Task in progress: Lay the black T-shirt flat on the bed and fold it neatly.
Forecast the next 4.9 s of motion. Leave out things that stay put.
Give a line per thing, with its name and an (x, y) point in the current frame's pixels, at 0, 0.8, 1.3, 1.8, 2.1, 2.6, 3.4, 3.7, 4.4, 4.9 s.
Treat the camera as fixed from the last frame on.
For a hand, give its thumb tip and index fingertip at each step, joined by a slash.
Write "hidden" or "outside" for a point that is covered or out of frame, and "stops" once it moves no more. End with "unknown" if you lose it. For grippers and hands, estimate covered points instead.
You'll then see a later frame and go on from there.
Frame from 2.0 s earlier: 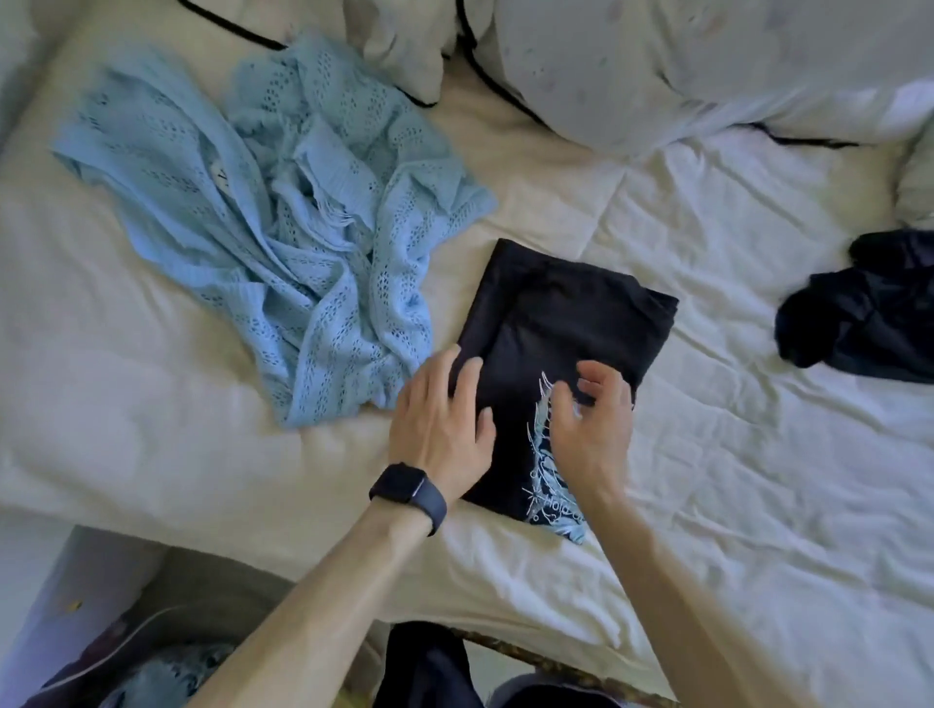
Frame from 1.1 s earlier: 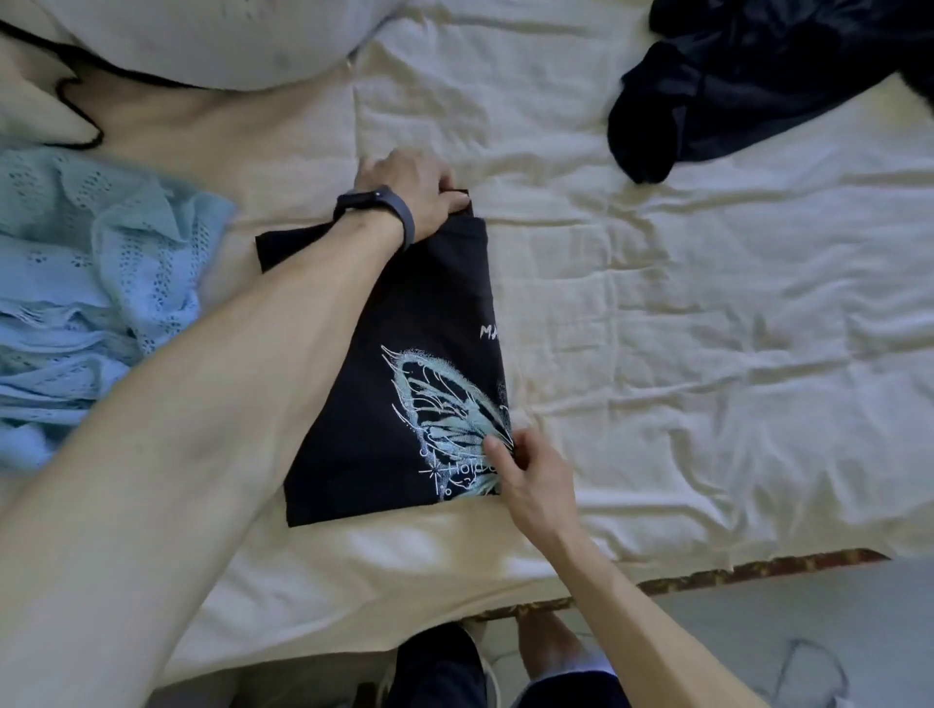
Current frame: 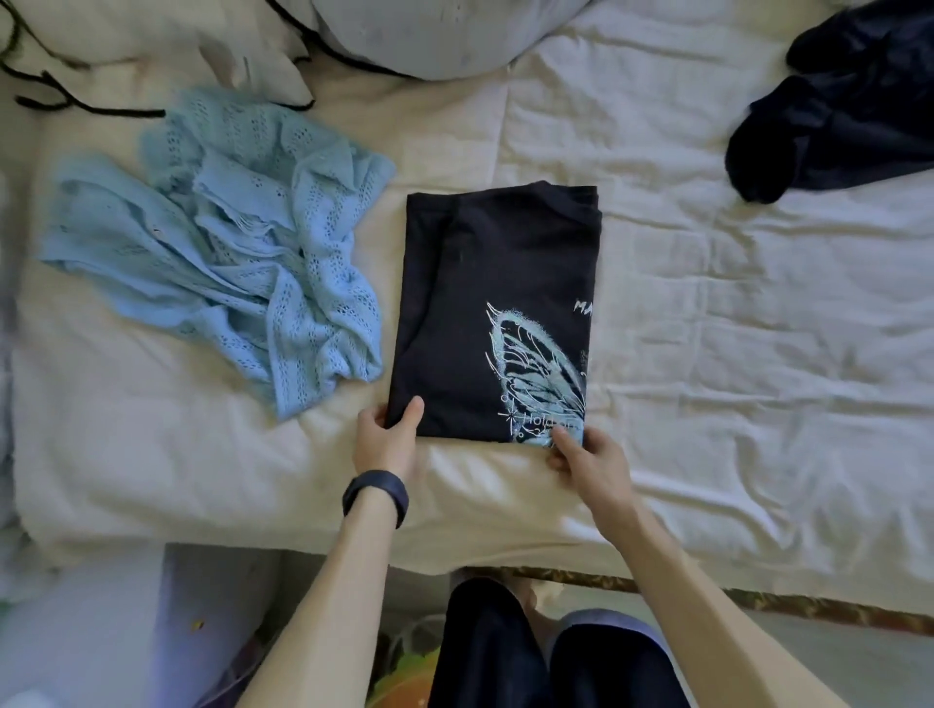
black T-shirt with butterfly print: (496, 317) (537, 564) (550, 518) (533, 436) (536, 442) (913, 508) hidden outside outside outside
left hand: (416, 397)/(397, 409) (425, 652)/(408, 608) (442, 495)/(434, 492) (459, 370)/(444, 378) (478, 419)/(445, 402) (788, 427)/(735, 382) unknown
right hand: (551, 428)/(552, 440) (629, 663)/(644, 648) (666, 497)/(663, 506) (616, 387)/(620, 399) (600, 429)/(619, 422) outside unknown

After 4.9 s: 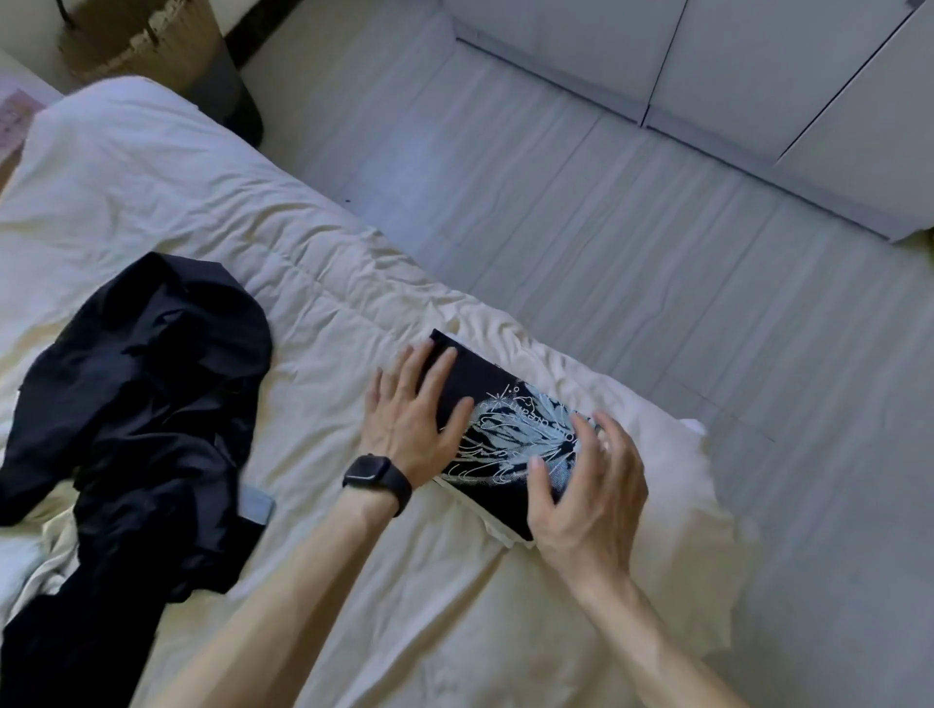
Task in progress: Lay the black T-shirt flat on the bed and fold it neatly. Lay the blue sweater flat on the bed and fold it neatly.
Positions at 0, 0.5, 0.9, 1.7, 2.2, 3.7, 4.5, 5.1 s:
black T-shirt with butterfly print: (493, 435) (475, 429) (456, 457) stops
left hand: (468, 398)/(451, 348) (481, 419)/(480, 377) (396, 548)/(397, 482) unknown
right hand: (542, 453)/(578, 416) (474, 459)/(499, 411) (518, 603)/(516, 532) unknown

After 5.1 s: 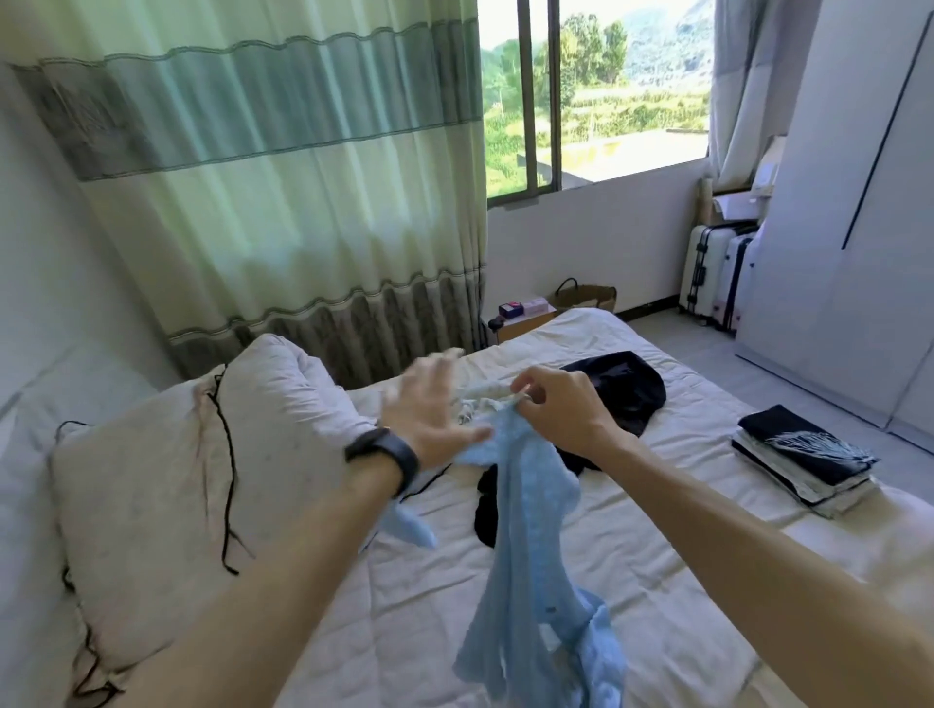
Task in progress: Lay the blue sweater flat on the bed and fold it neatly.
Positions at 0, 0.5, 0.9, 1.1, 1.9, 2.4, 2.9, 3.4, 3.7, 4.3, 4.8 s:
light blue knit sweater: (533, 555) (495, 487) (418, 531) (408, 537) (341, 504) (369, 549) outside outside (435, 694) (451, 694) (443, 682)
left hand: (483, 426)/(455, 366) (397, 308)/(401, 299) (398, 421)/(398, 382) (379, 395)/(376, 387) (163, 445)/(164, 437) (169, 520)/(160, 542) outside (232, 635)/(226, 663) (296, 602)/(294, 624) (343, 597)/(332, 598) outside
right hand: (524, 402)/(512, 396) (501, 456)/(503, 446) (378, 392)/(395, 386) (380, 409)/(408, 388) (443, 356)/(437, 350) (535, 406)/(553, 417) (638, 535)/(668, 556) (541, 505)/(565, 512) (506, 523)/(517, 531) (482, 541)/(492, 530) outside

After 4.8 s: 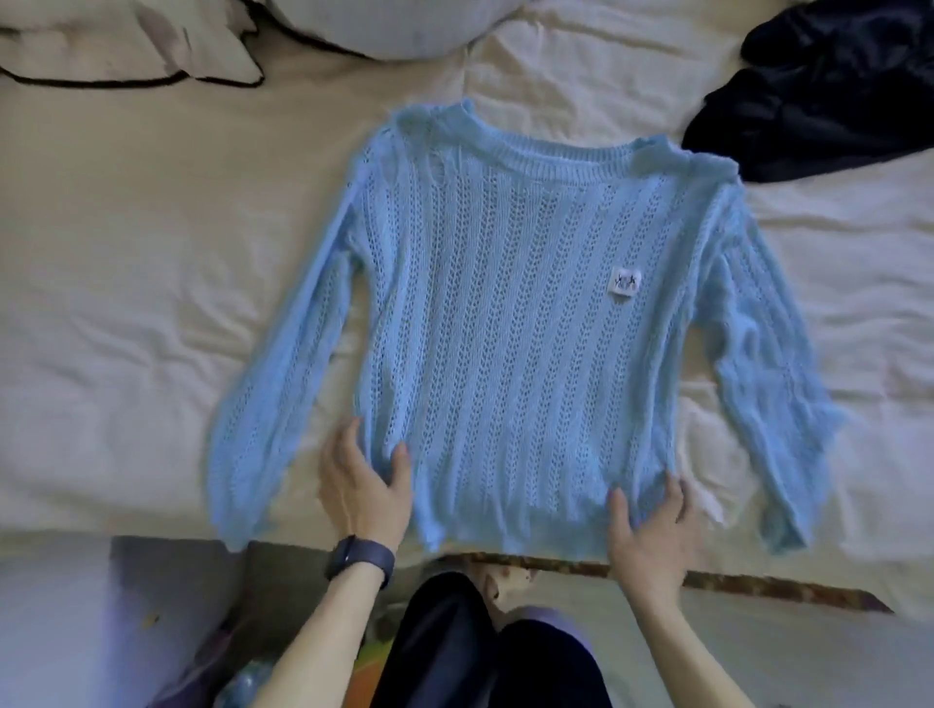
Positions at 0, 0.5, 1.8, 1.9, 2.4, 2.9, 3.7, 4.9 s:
light blue knit sweater: (525, 343) (529, 369) (513, 349) (513, 349) (600, 338) (671, 371) (750, 354) (521, 350)
left hand: (400, 447)/(362, 424) (303, 530)/(305, 541) (663, 406)/(683, 352) (683, 393)/(687, 340) (721, 311)/(706, 294) (821, 259)/(815, 238) (933, 405)/outside (403, 473)/(375, 433)
right hand: (615, 495)/(662, 479) (704, 569)/(705, 579) (828, 454)/(871, 444) (817, 432)/(864, 403) outside outside outside (597, 468)/(606, 451)

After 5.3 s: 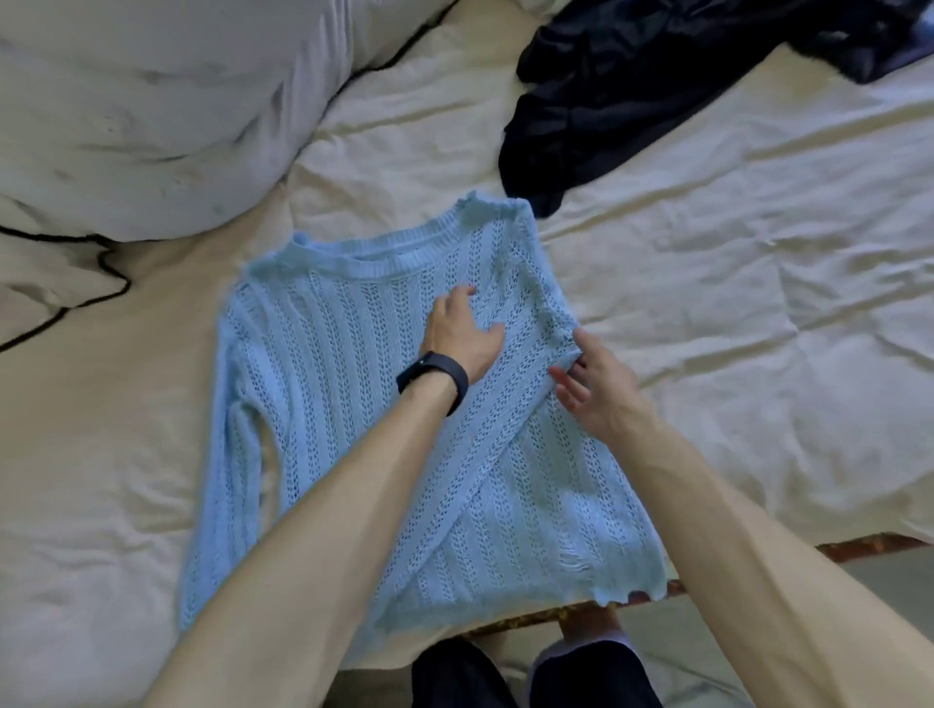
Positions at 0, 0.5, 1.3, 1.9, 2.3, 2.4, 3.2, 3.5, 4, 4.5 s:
light blue knit sweater: (430, 431) (466, 402) (462, 396) (436, 405) (436, 405) (436, 405) (302, 472) (285, 478) (299, 466) (204, 500)
left hand: (497, 323)/(473, 291) (566, 215)/(554, 213) (559, 249)/(543, 220) (400, 539)/(375, 502) (269, 656)/(223, 632) (220, 652)/(163, 658) outside/(35, 694) outside outside outside
right hand: (567, 330)/(559, 345) (601, 351)/(614, 354) (603, 353)/(616, 364) (458, 394)/(475, 337) (344, 609)/(313, 568) (340, 627)/(308, 585) (188, 517)/(229, 467) (264, 517)/(271, 459) (152, 582)/(159, 529) (96, 563)/(106, 515)

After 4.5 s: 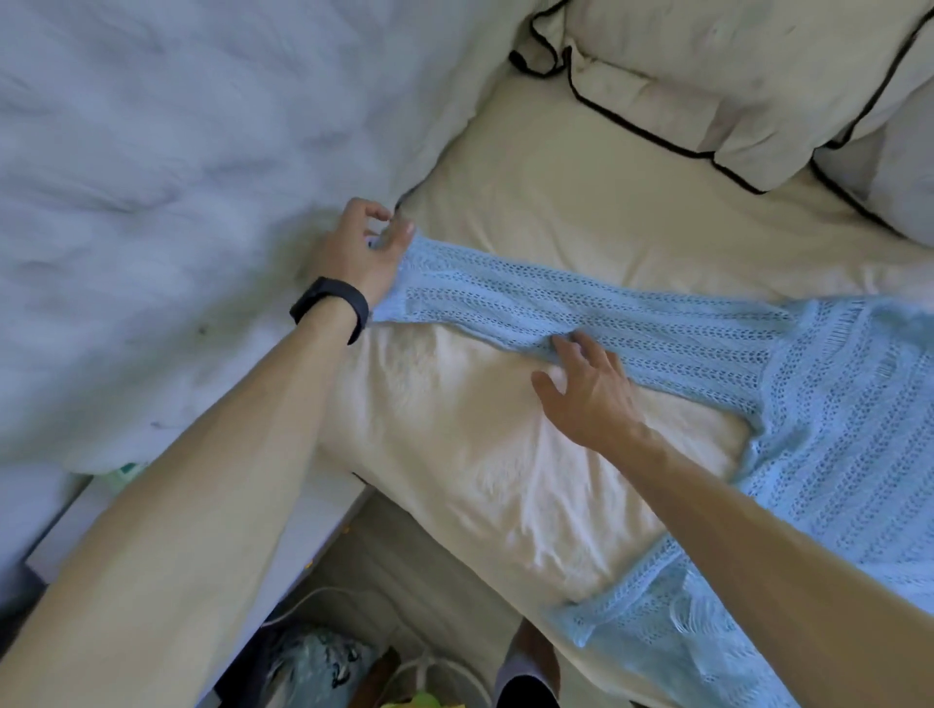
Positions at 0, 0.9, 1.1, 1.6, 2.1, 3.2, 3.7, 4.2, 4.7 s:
light blue knit sweater: (825, 489) outside (917, 602) (901, 581) outside (870, 535) (859, 549) (865, 562) (913, 634)
left hand: (410, 221)/(390, 221) outside outside (836, 701)/(868, 642) (787, 495)/(777, 439) (766, 400)/(738, 392) (841, 387)/(852, 337) (666, 627)/(630, 604) (625, 673)/(594, 637)
right hand: (537, 372)/(555, 336) outside outside outside outside (874, 304)/(886, 306) (928, 703)/outside outside outside

